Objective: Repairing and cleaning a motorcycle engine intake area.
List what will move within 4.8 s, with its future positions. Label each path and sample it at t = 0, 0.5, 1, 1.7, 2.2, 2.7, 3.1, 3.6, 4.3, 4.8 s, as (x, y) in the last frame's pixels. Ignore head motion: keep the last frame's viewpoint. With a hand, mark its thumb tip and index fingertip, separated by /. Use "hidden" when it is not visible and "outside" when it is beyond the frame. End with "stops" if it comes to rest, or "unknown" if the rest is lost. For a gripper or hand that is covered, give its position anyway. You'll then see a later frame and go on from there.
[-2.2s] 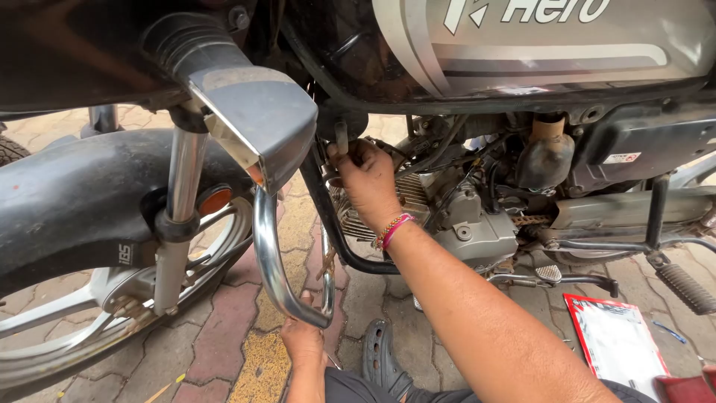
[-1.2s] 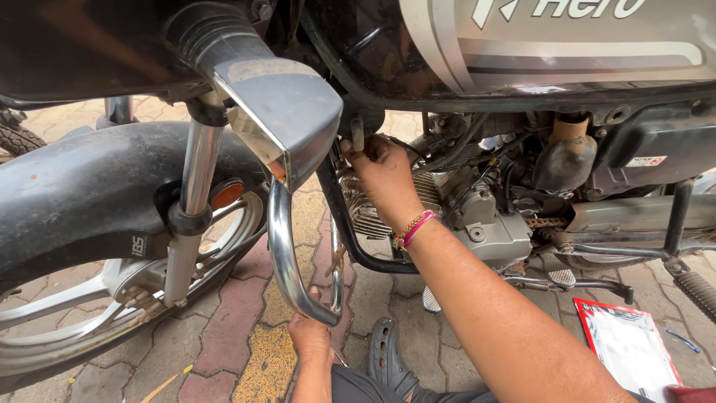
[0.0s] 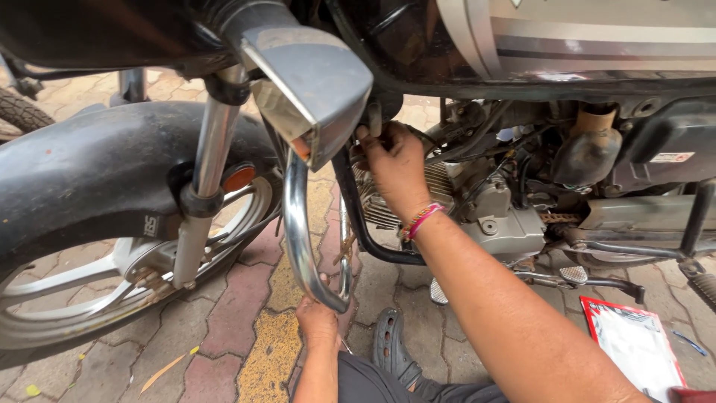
silver open-ended wrench: (346, 346) (345, 347) (345, 348) (346, 347) (345, 344) (348, 348) (347, 347) (415, 384) (482, 380) outside
left hand: (326, 279)/(327, 287) (326, 280)/(328, 283) (326, 278)/(328, 285) (332, 286)/(328, 281) (327, 278)/(328, 283) (329, 281)/(331, 284) (329, 284)/(335, 290) (409, 318)/(412, 305) (449, 360)/(447, 338) (328, 332)/(283, 303)
right hand: (360, 128)/(361, 134) (360, 131)/(361, 134) (358, 127)/(359, 135) (362, 128)/(362, 131) (362, 133)/(360, 129) (363, 136)/(361, 137) (362, 138)/(363, 139) outside/(420, 371) (506, 393)/(495, 399) outside

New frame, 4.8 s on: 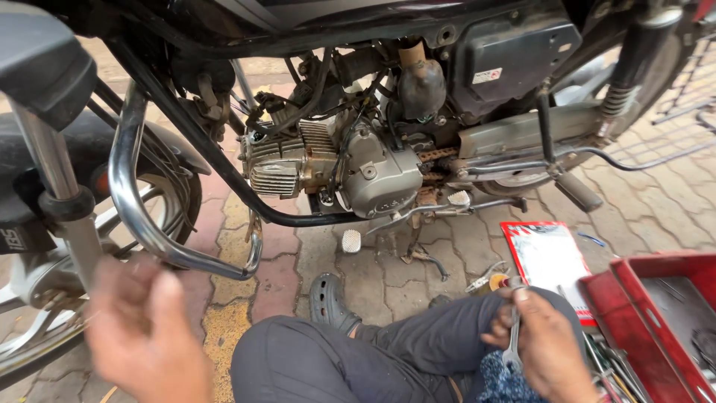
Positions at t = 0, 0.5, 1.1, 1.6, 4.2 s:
silver open-ended wrench: (515, 330) (459, 365) hidden hidden (381, 275)
left hand: (185, 276)/(139, 262) (174, 218)/(173, 217) (187, 205)/(180, 224) (196, 195)/(197, 211) (161, 217)/(168, 219)
right hand: (520, 297)/(499, 298) (451, 362)/(441, 358) (564, 287)/(558, 297) (635, 73)/(610, 80) (383, 277)/(374, 282)

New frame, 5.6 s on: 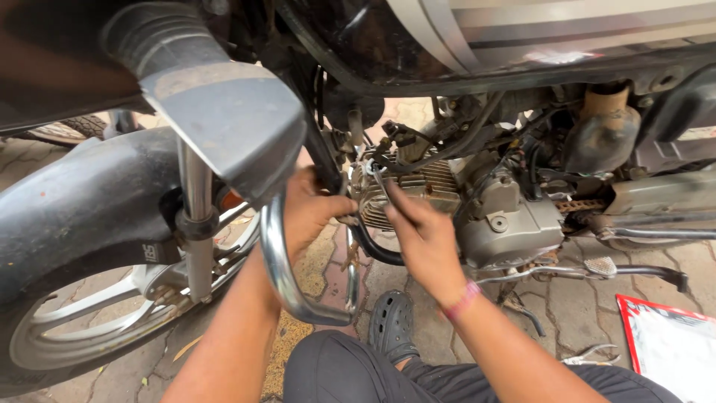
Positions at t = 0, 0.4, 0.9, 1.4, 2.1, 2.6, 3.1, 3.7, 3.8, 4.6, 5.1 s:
silver open-ended wrench: (386, 193) (350, 167) (335, 157) (352, 160) (353, 163) (347, 161) (347, 164) (342, 163) (330, 154) (352, 170) (357, 176)
left hand: (352, 197)/(332, 172) (362, 195)/(358, 194) (365, 201)/(351, 180) (362, 197)/(355, 184) (360, 200)/(356, 185) (359, 198)/(354, 186) (358, 203)/(354, 186) (357, 204)/(349, 183) (357, 203)/(351, 183) (357, 204)/(351, 189) (355, 207)/(352, 193)
right hand: (389, 213)/(391, 185) (351, 178)/(352, 154) (335, 163)/(331, 158) (349, 177)/(348, 151) (358, 185)/(359, 158) (351, 180)/(348, 156) (354, 193)/(352, 165) (343, 180)/(342, 154) (335, 172)/(332, 161) (356, 191)/(356, 165) (354, 187)/(354, 165)

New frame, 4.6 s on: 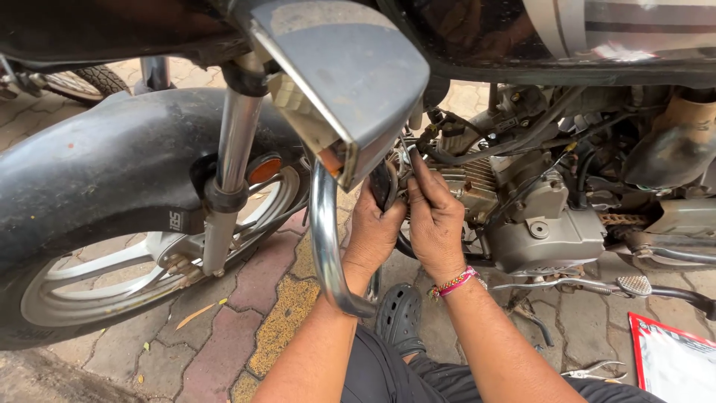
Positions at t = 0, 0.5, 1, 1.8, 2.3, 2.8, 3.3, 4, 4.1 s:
silver open-ended wrench: (407, 160) (424, 168) (403, 159) (405, 165) (416, 169) (398, 166) (405, 168) (402, 163) (401, 160)
right hand: (409, 184)/(412, 154) (421, 181)/(419, 156) (407, 182)/(407, 154) (409, 186)/(410, 154) (414, 190)/(405, 167) (405, 182)/(404, 155) (413, 195)/(407, 166) (407, 187)/(407, 152) (405, 180)/(403, 155)

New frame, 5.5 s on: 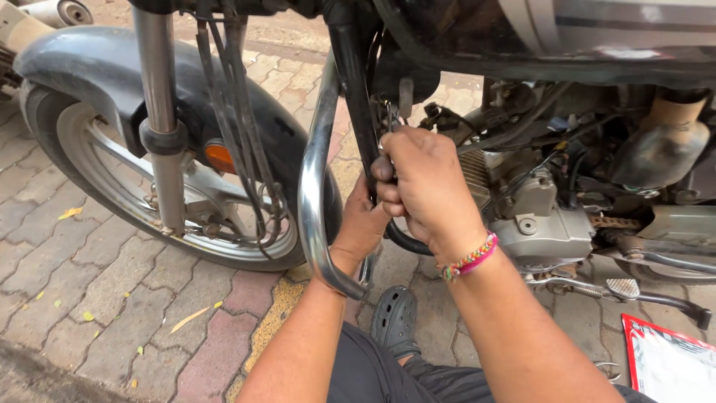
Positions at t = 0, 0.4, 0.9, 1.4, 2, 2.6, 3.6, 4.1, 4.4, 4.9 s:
silver open-ended wrench: (390, 123) (403, 156) (394, 148) (406, 151) (395, 150) (404, 160) (395, 155) (389, 144) (417, 255) (413, 243)
left hand: (403, 201)/(392, 168) (402, 197)/(396, 174) (399, 198)/(394, 173) (398, 198)/(391, 170) (398, 199)/(393, 175) (401, 198)/(395, 176) (404, 194)/(396, 177) (403, 200)/(400, 184) (318, 234)/(305, 216) (423, 260)/(434, 269)
right hand: (392, 146)/(381, 154) (408, 183)/(405, 149) (399, 175)/(400, 137) (400, 171)/(396, 151) (394, 179)/(401, 144) (403, 190)/(403, 156) (394, 186)/(403, 148) (388, 162)/(384, 176) (424, 284)/(408, 252) (445, 307)/(452, 250)

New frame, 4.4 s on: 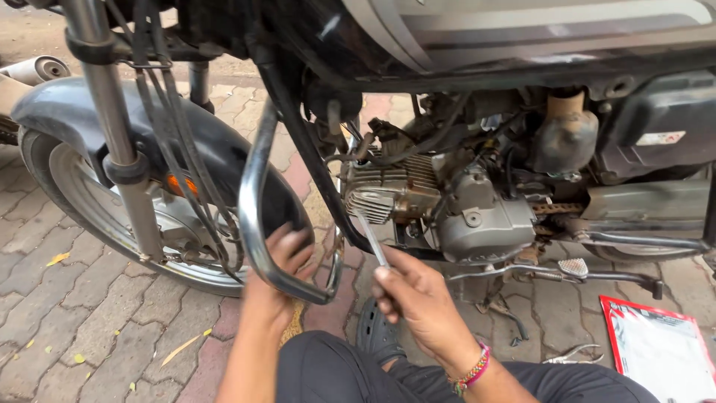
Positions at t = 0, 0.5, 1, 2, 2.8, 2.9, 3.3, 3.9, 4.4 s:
silver open-ended wrench: (375, 246) (370, 237) (343, 159) (343, 164) (342, 155) (341, 154) (340, 149) (345, 156) (339, 154)
left hand: (291, 241)/(282, 228) (382, 250)/(396, 259) (356, 157)/(362, 159) (352, 166)/(362, 188) (325, 119)/(303, 117) (328, 114)/(304, 109) (339, 160)/(320, 166) (354, 162)/(355, 167) (351, 156)/(356, 158)
right hand: (380, 270)/(369, 246) (403, 289)/(409, 240) (443, 352)/(435, 337) stops

